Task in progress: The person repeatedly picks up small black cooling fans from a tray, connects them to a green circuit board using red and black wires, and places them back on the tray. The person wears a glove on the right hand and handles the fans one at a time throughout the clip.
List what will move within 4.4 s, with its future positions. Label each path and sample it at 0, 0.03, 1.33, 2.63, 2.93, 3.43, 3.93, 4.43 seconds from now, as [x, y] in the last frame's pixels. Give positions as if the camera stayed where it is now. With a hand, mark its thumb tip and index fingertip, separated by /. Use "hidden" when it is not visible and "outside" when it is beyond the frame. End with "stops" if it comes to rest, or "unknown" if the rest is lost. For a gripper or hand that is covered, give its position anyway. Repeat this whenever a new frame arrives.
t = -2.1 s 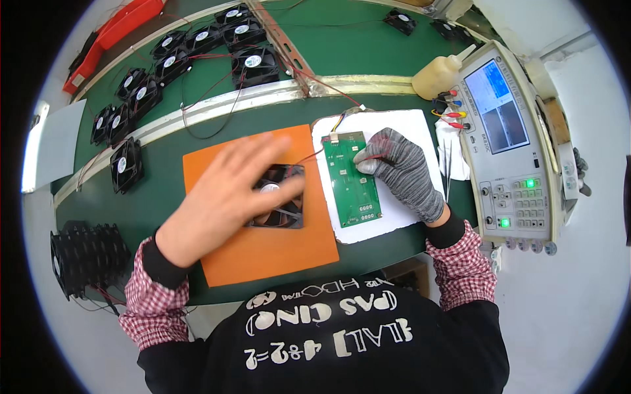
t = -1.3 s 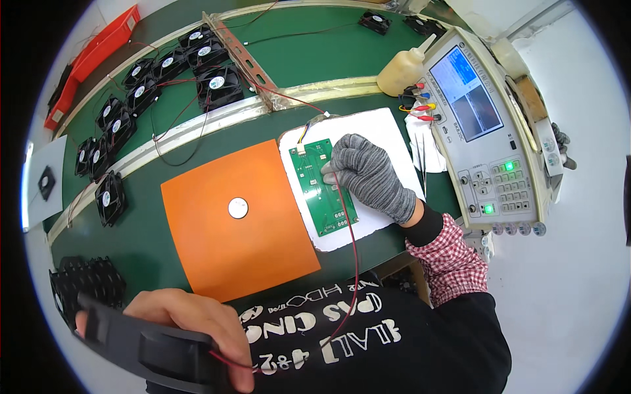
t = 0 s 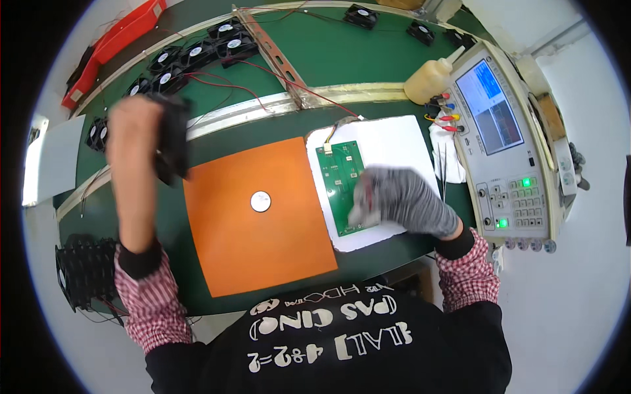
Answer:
small black cooling fan: [172, 138] [205, 152] [300, 236] [378, 20] stops
small black cooling fan: [237, 48] [237, 48] [237, 48] [237, 48] [235, 46] [223, 150] [274, 204] [279, 200]
left hand: [149, 113]/[144, 107] [188, 140]/[176, 127] [283, 259]/[281, 228] [331, 53]/[327, 53] [253, 50]/[247, 45] [254, 158]/[241, 166] [272, 213]/[266, 176] [287, 237]/[285, 165]
right hand: [365, 235]/[358, 224] [364, 213]/[356, 199] [356, 182]/[346, 168] [390, 171]/[387, 160] [388, 172]/[384, 163] [338, 239]/[327, 192] [358, 174]/[359, 167] [354, 179]/[361, 172]

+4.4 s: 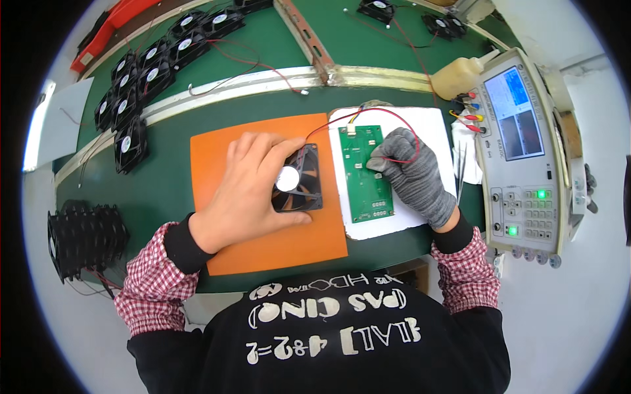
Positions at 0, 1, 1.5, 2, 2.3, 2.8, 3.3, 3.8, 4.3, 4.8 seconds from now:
small black cooling fan: [293, 178] [234, 300] [389, 5] stops
small black cooling fan: [223, 23] [223, 23] [263, 99] [365, 280] [192, 107] [283, 181] [302, 204] [169, 363] [408, 6] [423, 4]
small black cooling fan: [188, 48] [188, 48] [188, 48] [188, 48] [188, 48] [188, 48] [188, 48] [188, 48] [225, 68] [320, 128]
left hand: [295, 219]/[302, 141] [234, 308]/[233, 205] [266, 18]/outside [322, 307]/[370, 314] [188, 123]/[211, 90] [279, 207]/[284, 132] [285, 233]/[285, 178] [197, 371]/[255, 333] [309, 48]/outside [297, 151]/[323, 56]
right hand: [371, 164]/[379, 158] [373, 168]/[377, 157] [393, 147]/[396, 142] [359, 234]/[336, 213] [397, 158]/[385, 147] [377, 165]/[372, 155] [374, 168]/[370, 163] [374, 169]/[368, 159] [382, 157]/[380, 148] [376, 167]/[379, 122]

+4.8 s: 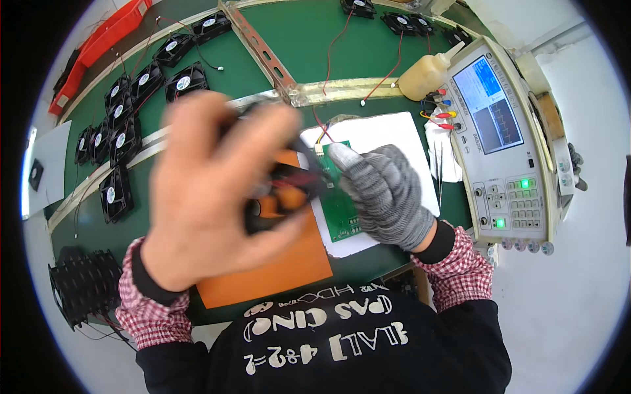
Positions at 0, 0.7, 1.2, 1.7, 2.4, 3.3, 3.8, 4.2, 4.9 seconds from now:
small black cooling fan: [271, 169] [255, 210] [283, 322] [254, 304] [368, 7] hidden hidden hidden hidden
small black cooling fan: [186, 83] [186, 83] [186, 83] [186, 83] [163, 141] [252, 234] [266, 247] stops
cream utility knife: hidden hidden hidden hidden hidden [330, 227] [299, 238] [301, 236] [317, 253]
round white label sticker: hidden hidden hidden hidden hidden [252, 230] [268, 245] [269, 245] [288, 264]
left hand: [260, 188]/[264, 95] [263, 243]/[261, 170] [277, 333]/[263, 278] [268, 288]/[234, 250] [167, 173]/[133, 83] [272, 273]/[229, 202] [277, 271]/[248, 217] [278, 269]/[255, 214] [260, 255]/[254, 253]
right hand: [346, 185]/[339, 142] [348, 181]/[341, 173] [347, 182]/[343, 170] [346, 178]/[345, 172] [416, 159]/[415, 144] [343, 231]/[333, 211] [303, 245]/[298, 225] [280, 256]/[290, 233] [295, 273]/[315, 248]

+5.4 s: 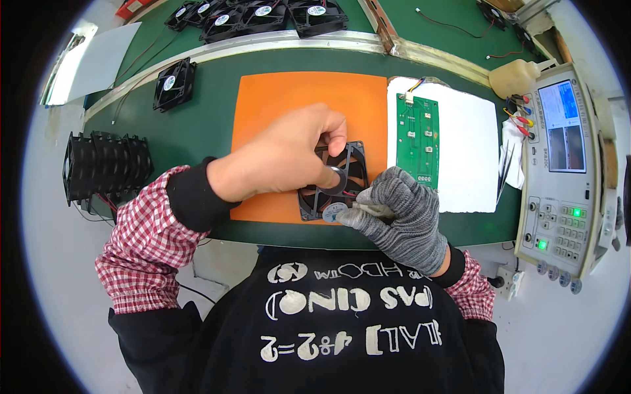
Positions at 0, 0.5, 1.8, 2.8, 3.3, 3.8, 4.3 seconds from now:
small black cooling fan: [332, 181] [333, 182] [344, 178] [325, 134] [338, 175] [247, 231] outside
cream utility knife: [373, 209] [375, 189] hidden [502, 138] stops
round white label sticker: [335, 212] [334, 186] [340, 177] hidden hidden hidden hidden
left hand: [328, 181]/[330, 153] [323, 224]/[329, 142] [334, 212]/[350, 142] [332, 178]/[352, 96] [315, 198]/[309, 136] [250, 199]/[202, 153] [317, 39]/[313, 32]
right hand: [344, 223]/[364, 202] [359, 194]/[364, 174] [443, 156]/[464, 121] [425, 140]/[428, 134] [422, 143]/[428, 135] [420, 145]/[427, 135] [450, 131]/[462, 112]

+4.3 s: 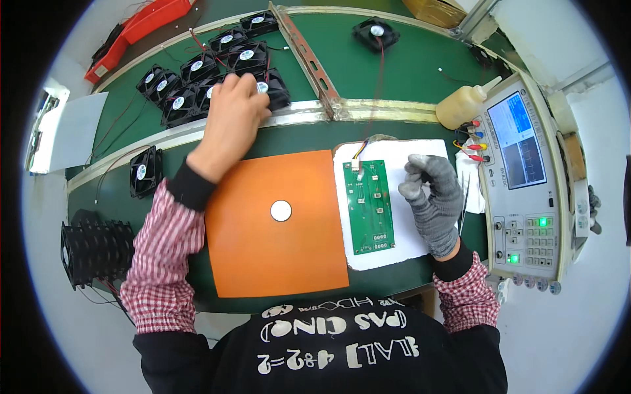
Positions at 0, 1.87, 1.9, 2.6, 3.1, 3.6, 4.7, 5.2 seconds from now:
small black cooling fan: [266, 91] [338, 231] [379, 182] [398, 37] [398, 37] [398, 37] hidden hidden
small black cooling fan: [208, 96] [208, 96] [208, 96] [250, 151] [297, 208] [295, 209] [342, 244] [412, 37]
small black cooling fan: [247, 58] [247, 58] [247, 58] [247, 58] [247, 58] [247, 58] [247, 58] [314, 85]
left hand: [269, 115]/[263, 111] [310, 187]/[304, 132] [326, 162]/[329, 96] [298, 253]/[328, 227] [307, 244]/[309, 166] [299, 245]/[312, 169] [342, 244]/[353, 177] [310, 110]/[317, 64]
right hand: [400, 187]/[409, 167] [381, 198]/[382, 190] [384, 197]/[385, 189] [380, 226]/[367, 206] [381, 195]/[380, 185] [385, 197]/[378, 189] [379, 198]/[377, 193] [408, 182]/[418, 161]

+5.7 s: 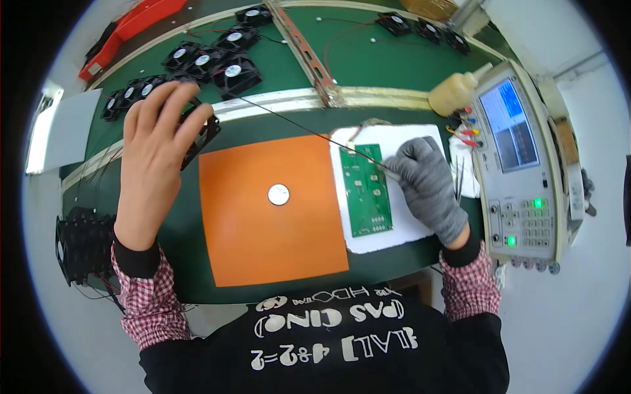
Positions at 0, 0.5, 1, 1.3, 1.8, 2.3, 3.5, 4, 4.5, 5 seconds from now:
small black cooling fan: [192, 131] [284, 200] [252, 329] [272, 306] [434, 35] stops
small black cooling fan: [237, 76] [237, 76] [237, 76] [237, 76] [232, 75] [299, 242] [267, 347] [325, 229] [382, 16] [382, 16]
small black cooling fan: [204, 63] [204, 63] [204, 63] [204, 63] [204, 63] [204, 63] [204, 63] [204, 63] [325, 119] [199, 148]
left hand: [183, 147]/[210, 112] [285, 227]/[287, 158] [172, 353]/[277, 304] [238, 372]/[281, 256] [244, 87]/[224, 56] [275, 257]/[311, 256] [192, 393]/[294, 335] [328, 254]/[320, 157] [306, 149]/[339, 102] [191, 166]/[218, 136]
right hand: [389, 176]/[386, 166] [368, 186]/[373, 176] [368, 188]/[376, 179] [368, 190]/[373, 179] [370, 174]/[376, 154] [374, 209]/[354, 190] [369, 187]/[373, 177] [370, 187]/[377, 179] [387, 176]/[400, 144] [391, 178]/[386, 167]

